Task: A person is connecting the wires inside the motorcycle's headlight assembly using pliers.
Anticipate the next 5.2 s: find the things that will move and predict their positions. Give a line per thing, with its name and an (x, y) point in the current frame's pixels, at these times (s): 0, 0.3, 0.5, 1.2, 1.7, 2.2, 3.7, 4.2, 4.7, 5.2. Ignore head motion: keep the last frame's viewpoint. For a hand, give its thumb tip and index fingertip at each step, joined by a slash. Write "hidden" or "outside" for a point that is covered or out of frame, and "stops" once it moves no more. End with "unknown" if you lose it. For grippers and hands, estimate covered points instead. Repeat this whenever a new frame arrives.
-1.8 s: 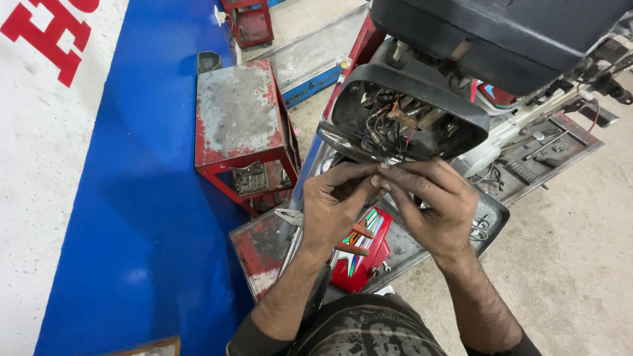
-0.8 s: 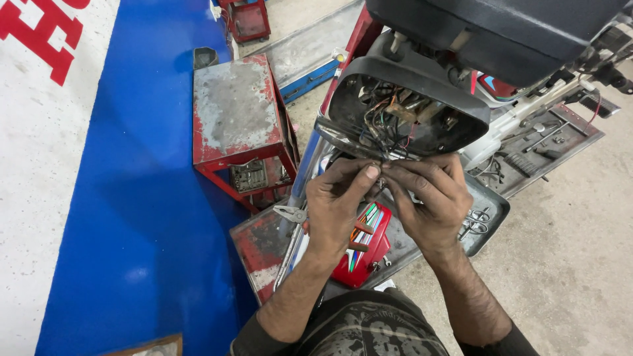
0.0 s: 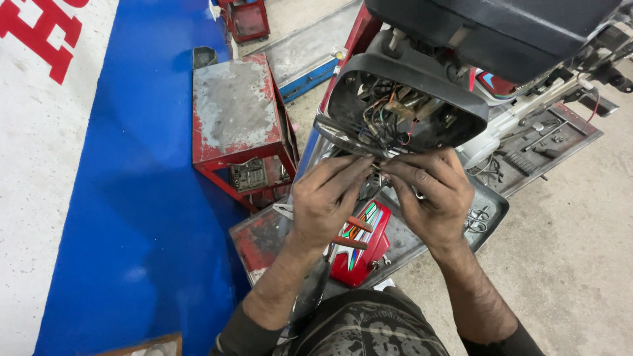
bundle of coloured headlight wires: (384, 129) (385, 130) (384, 132) (388, 138) (389, 138) (390, 139) (392, 130) (389, 117) (384, 114) (383, 112)
left hand: (366, 170)/(371, 162) (364, 173)/(373, 167) (369, 176)/(377, 168) (370, 183)/(375, 178) (392, 198)/(390, 190) (391, 192)/(387, 182) (408, 182)/(419, 178) (395, 155)/(402, 152) (389, 150)/(392, 144) (382, 152)/(387, 147)
right hand: (387, 167)/(384, 165) (387, 172)/(383, 168) (388, 172)/(384, 168) (393, 186)/(386, 184) (396, 187)/(398, 185) (399, 185)/(401, 181) (421, 174)/(423, 175) (433, 149)/(436, 147) (416, 144)/(408, 136) (398, 129)/(400, 126)

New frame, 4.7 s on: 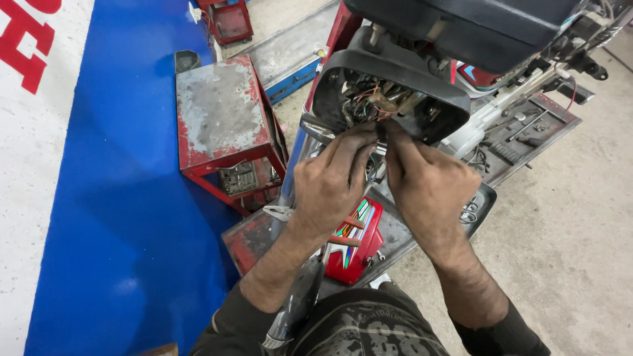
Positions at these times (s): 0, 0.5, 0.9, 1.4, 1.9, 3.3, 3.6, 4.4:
left hand: (375, 144)/(378, 139) (369, 147)/(373, 142) (371, 143)/(374, 136) (369, 145)/(374, 137) (365, 141)/(363, 135) (366, 137)/(367, 120) (367, 135)/(366, 123) (376, 136)/(377, 124)
right hand: (401, 137)/(393, 130) (384, 123)/(386, 120) (386, 125)/(391, 130) (396, 124)/(391, 135) (387, 123)/(400, 146) (389, 108)/(395, 115) (384, 105)/(391, 96) (401, 111)/(394, 101)

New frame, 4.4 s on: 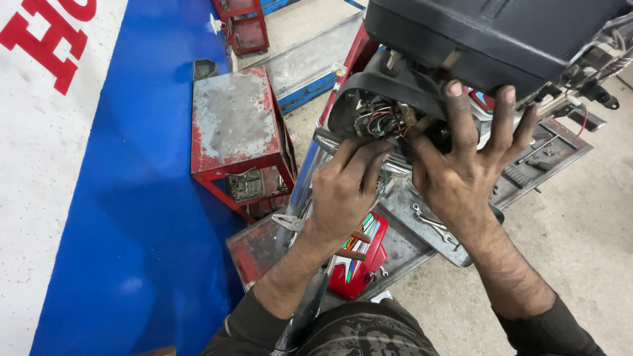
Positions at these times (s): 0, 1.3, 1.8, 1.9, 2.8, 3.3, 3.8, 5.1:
left hand: (386, 154)/(387, 143) (394, 148)/(385, 152) (386, 147)/(389, 150) (386, 146)/(388, 154) (399, 153)/(393, 149) (403, 160)/(394, 144) (399, 156)/(393, 146) (399, 152)/(392, 145)
right hand: (411, 132)/(405, 122) (410, 135)/(409, 123) (411, 136)/(410, 122) (412, 136)/(410, 122) (411, 137)/(413, 126) (411, 133)/(413, 123) (415, 136)/(414, 125) (421, 128)/(420, 131)

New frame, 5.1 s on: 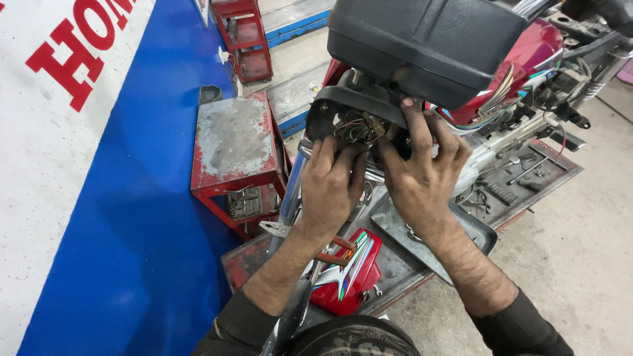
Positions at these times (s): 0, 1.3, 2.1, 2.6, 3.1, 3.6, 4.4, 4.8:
right hand: (379, 131)/(379, 135) (376, 133)/(376, 130) (378, 134)/(374, 125) (386, 137)/(377, 130) (399, 137)/(377, 123) (380, 134)/(377, 125) (386, 135)/(376, 127) (384, 139)/(377, 130)

